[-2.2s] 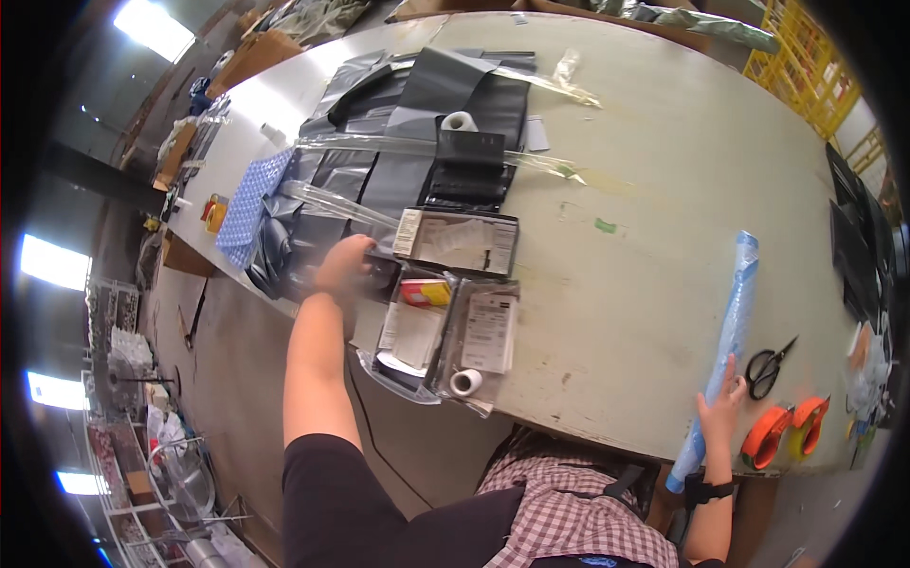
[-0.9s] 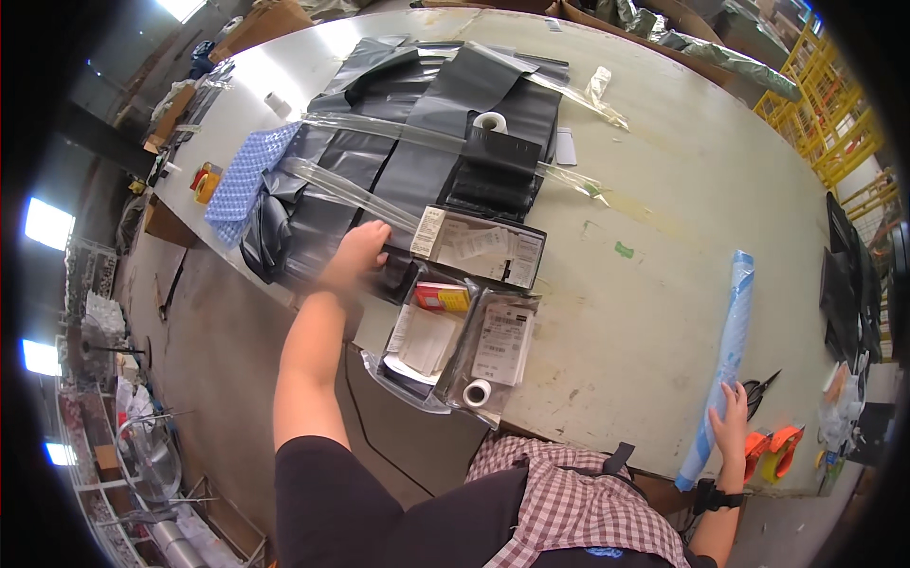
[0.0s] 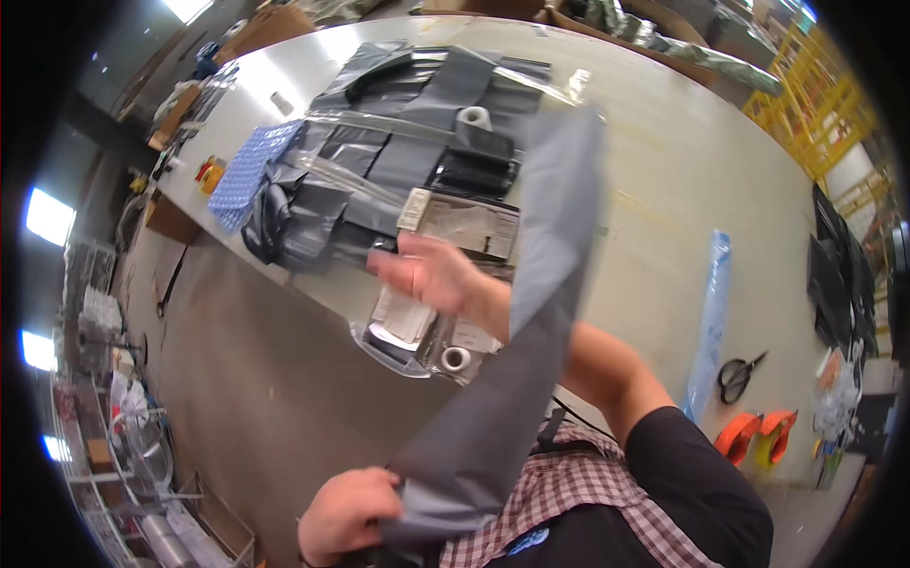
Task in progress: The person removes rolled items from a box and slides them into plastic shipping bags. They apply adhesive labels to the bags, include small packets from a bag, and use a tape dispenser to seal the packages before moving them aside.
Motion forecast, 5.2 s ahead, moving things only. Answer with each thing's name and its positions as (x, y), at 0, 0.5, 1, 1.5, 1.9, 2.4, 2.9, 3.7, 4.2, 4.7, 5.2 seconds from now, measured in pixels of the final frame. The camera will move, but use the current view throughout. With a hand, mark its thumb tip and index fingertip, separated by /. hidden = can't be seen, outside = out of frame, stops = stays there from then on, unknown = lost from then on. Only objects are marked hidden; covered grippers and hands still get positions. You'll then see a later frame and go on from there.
blue patterned wrapped roll: (710, 341) (710, 341) (710, 341) (709, 384) (681, 438) (653, 440) (671, 399) (604, 375) hidden hidden hidden
long gray plastic shipping bag: (537, 327) (650, 299) (622, 289) (670, 235) (698, 270) (704, 271) (721, 235) (650, 222) (662, 250) (654, 263) (650, 266)
left hand: (385, 503)/(395, 493) (515, 334)/(531, 324) (555, 409)/(573, 406) (619, 289)/(630, 287) (654, 326)/(662, 320) (656, 319)/(665, 311) (654, 283)/(654, 277) (594, 317)/(584, 317) (593, 358)/(589, 356) (532, 355)/(523, 356) (404, 307)/(389, 301)
right hand: (425, 226)/(400, 238) (688, 357)/(681, 335) (656, 233)/(663, 218) (676, 420)/(689, 398) (631, 519)/(661, 485) (613, 515)/(646, 485) (668, 407)/(648, 399) (637, 328)/(638, 333) (647, 372)/(640, 384) (610, 378)/(615, 371) (604, 400)/(594, 383)

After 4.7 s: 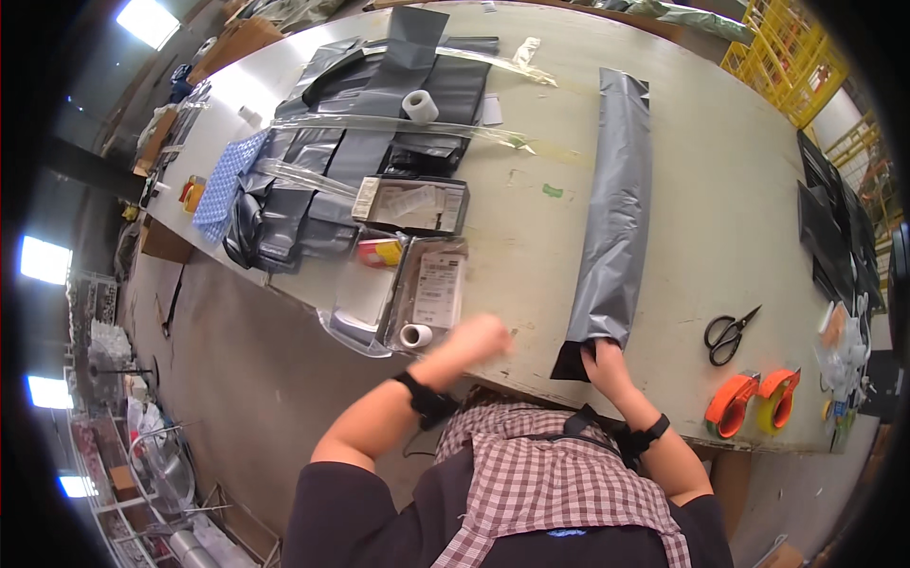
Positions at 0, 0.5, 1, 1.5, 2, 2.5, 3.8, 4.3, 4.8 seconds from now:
left hand: (497, 328)/(488, 330) (371, 295)/(356, 291) (374, 298)/(361, 296) (377, 300)/(366, 297) (378, 297)/(371, 294) (377, 298)/(377, 285) (379, 267)/(370, 260) (383, 274)/(373, 264) (378, 283)/(364, 257)
right hand: (584, 345)/(589, 337) (579, 369)/(565, 352) stops

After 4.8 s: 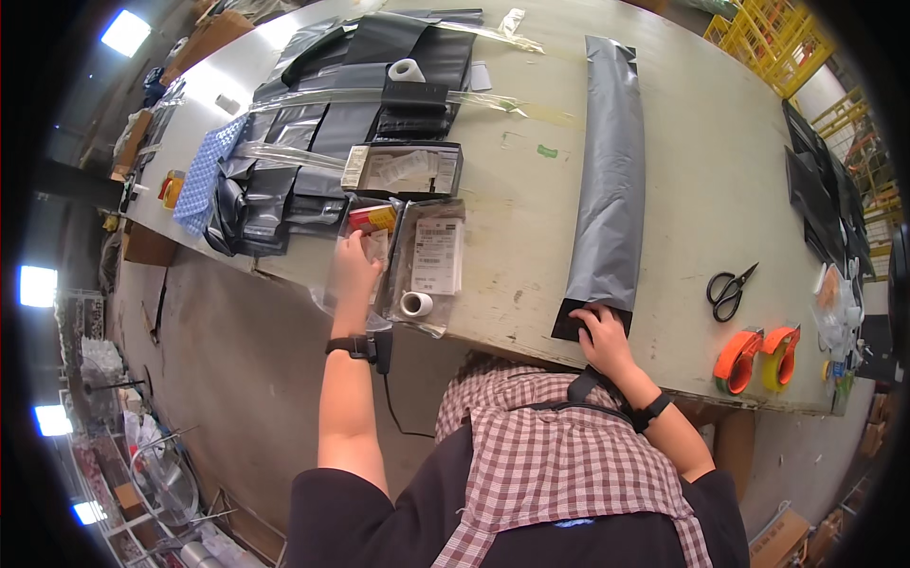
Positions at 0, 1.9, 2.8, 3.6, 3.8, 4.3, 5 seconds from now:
long gray plastic shipping bag: (610, 185) (619, 192) (610, 190) (607, 194) (611, 192) (612, 242) (601, 235)
small white packet: (373, 248) (425, 236) hidden hidden hidden hidden hidden
left hand: (374, 255)/(359, 229) (428, 251)/(428, 251) (602, 325)/(605, 314) (394, 418)/(392, 409) (558, 308)/(550, 295) (563, 349)/(582, 335) (571, 307)/(578, 274)
right hand: (584, 327)/(576, 312) (578, 330)/(575, 319) (619, 311)/(620, 315) (636, 307)/(627, 287) (625, 307)/(611, 292) (619, 299)/(627, 314) (625, 282)/(634, 298)

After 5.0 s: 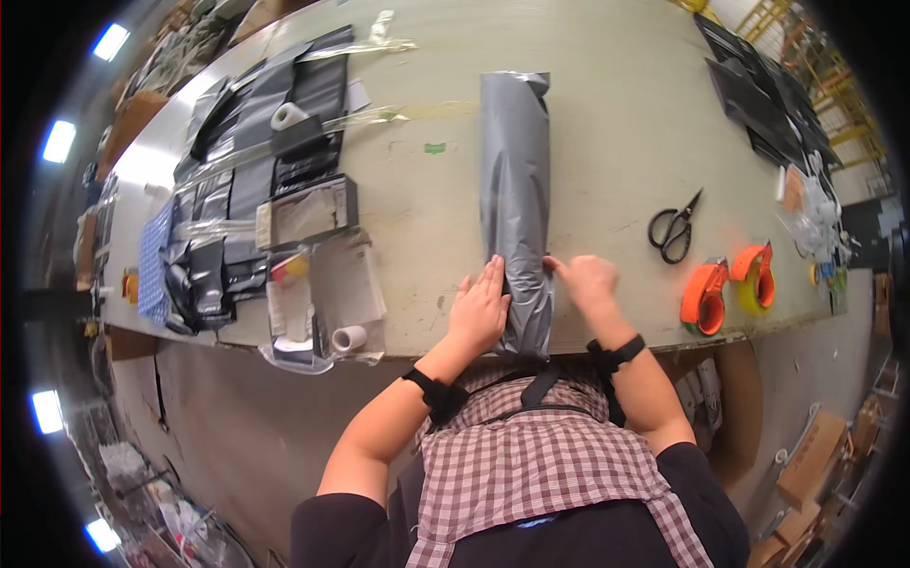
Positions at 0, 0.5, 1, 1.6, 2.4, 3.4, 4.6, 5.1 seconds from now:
long gray plastic shipping bag: (518, 213) (519, 203) (515, 206) (516, 200) (516, 200) (516, 200) (514, 203) (483, 258)
white shipping label: (355, 291) (355, 269) (358, 277) (511, 258) (497, 271) (471, 288) (509, 183) (486, 262)
black scissors: (674, 229) (674, 229) (674, 229) (674, 229) (674, 229) (674, 229) (674, 229) (648, 240)
left hand: (506, 295)/(503, 260) (374, 273)/(363, 276) (374, 275)/(363, 280) (486, 306)/(483, 288) (496, 304)/(496, 305) (483, 307)/(480, 314) (548, 196)/(548, 166) (496, 295)/(507, 272)
right hand: (559, 252)/(574, 265) (517, 261)/(511, 223) (518, 288)/(508, 281) (514, 238)/(509, 235) (506, 237)/(511, 229) (489, 308)/(487, 305) (576, 232)/(564, 210) (627, 266)/(648, 259)

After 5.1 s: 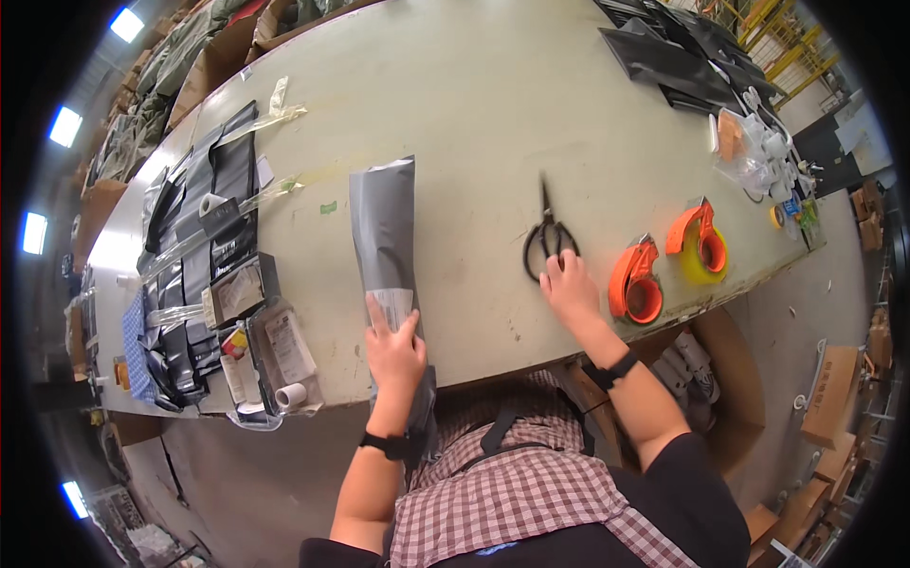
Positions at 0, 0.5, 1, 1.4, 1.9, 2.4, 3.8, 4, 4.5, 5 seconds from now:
long gray plastic shipping bag: (390, 301) (391, 309) (385, 349) (384, 351) (401, 352) (344, 336) (420, 305) (405, 240) hidden hidden
white shipping label: (390, 305) (391, 314) (384, 340) (383, 340) (401, 336) hidden hidden hidden hidden hidden
black scissors: (549, 239) (576, 230) (595, 213) stops
orange tape dispenser with clear tape: (636, 283) (636, 283) (545, 323) (453, 455) (463, 432) (373, 442) (615, 291) stops
left hand: (410, 334)/(414, 310) (412, 345)/(416, 320) (423, 381)/(400, 344) (395, 414)/(409, 416) (394, 416)/(383, 409) (384, 428)/(346, 421) (472, 440)/(483, 402) (406, 404)/(408, 379) (396, 426)/(396, 413) (384, 438)/(391, 435)
right hand: (541, 270)/(563, 256) (566, 245)/(591, 237) (560, 362)/(566, 346) (500, 469)/(495, 447) (470, 427)/(492, 416) (380, 426)/(403, 424) (470, 407)/(465, 370) (472, 341)/(471, 279) (402, 236)/(382, 220) (506, 364)/(498, 331)

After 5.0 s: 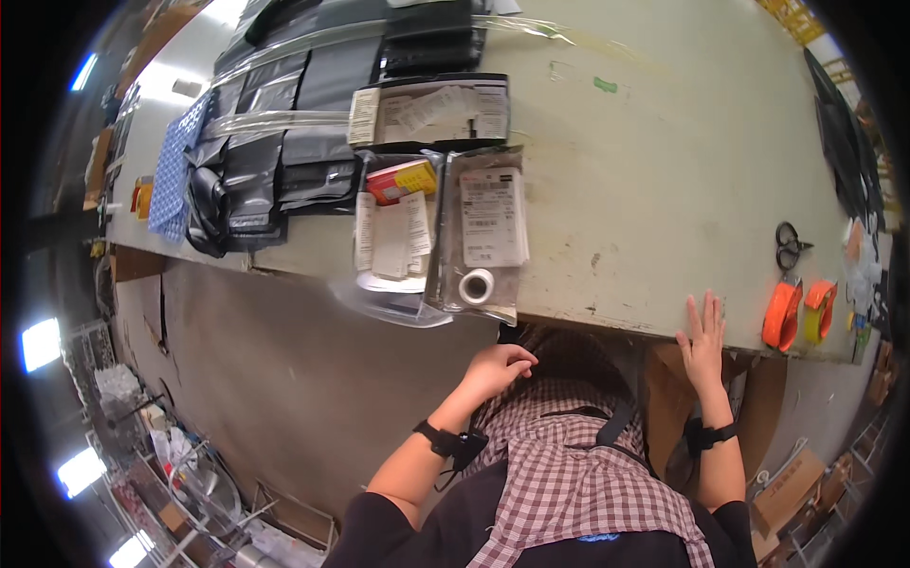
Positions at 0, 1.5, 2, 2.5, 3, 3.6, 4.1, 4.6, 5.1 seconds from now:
light blue roll with orange print: hidden (674, 378) (751, 424) (714, 243) (710, 232) (738, 265) (713, 316) (688, 269) (623, 321)
dark gray plastic shipping bag: (431, 40) hidden hidden (437, 53) (437, 71) (584, 147) (644, 118) (670, 107) (642, 177)
left hand: (528, 360)/(531, 358) (639, 423)/(629, 426) (618, 319)/(611, 328) (439, 22)/outside (421, 65)/(430, 45) (635, 234)/(646, 214) (682, 190)/(688, 189) (641, 151)/(652, 108) (604, 273)/(607, 265)
right hand: (681, 329)/(692, 297) (680, 406)/(683, 402) (738, 434)/(726, 421) (708, 313)/(722, 284) (709, 300)/(726, 270) (746, 335)/(730, 304) (720, 385)/(730, 348) (702, 298)/(677, 293) (659, 304)/(657, 304)

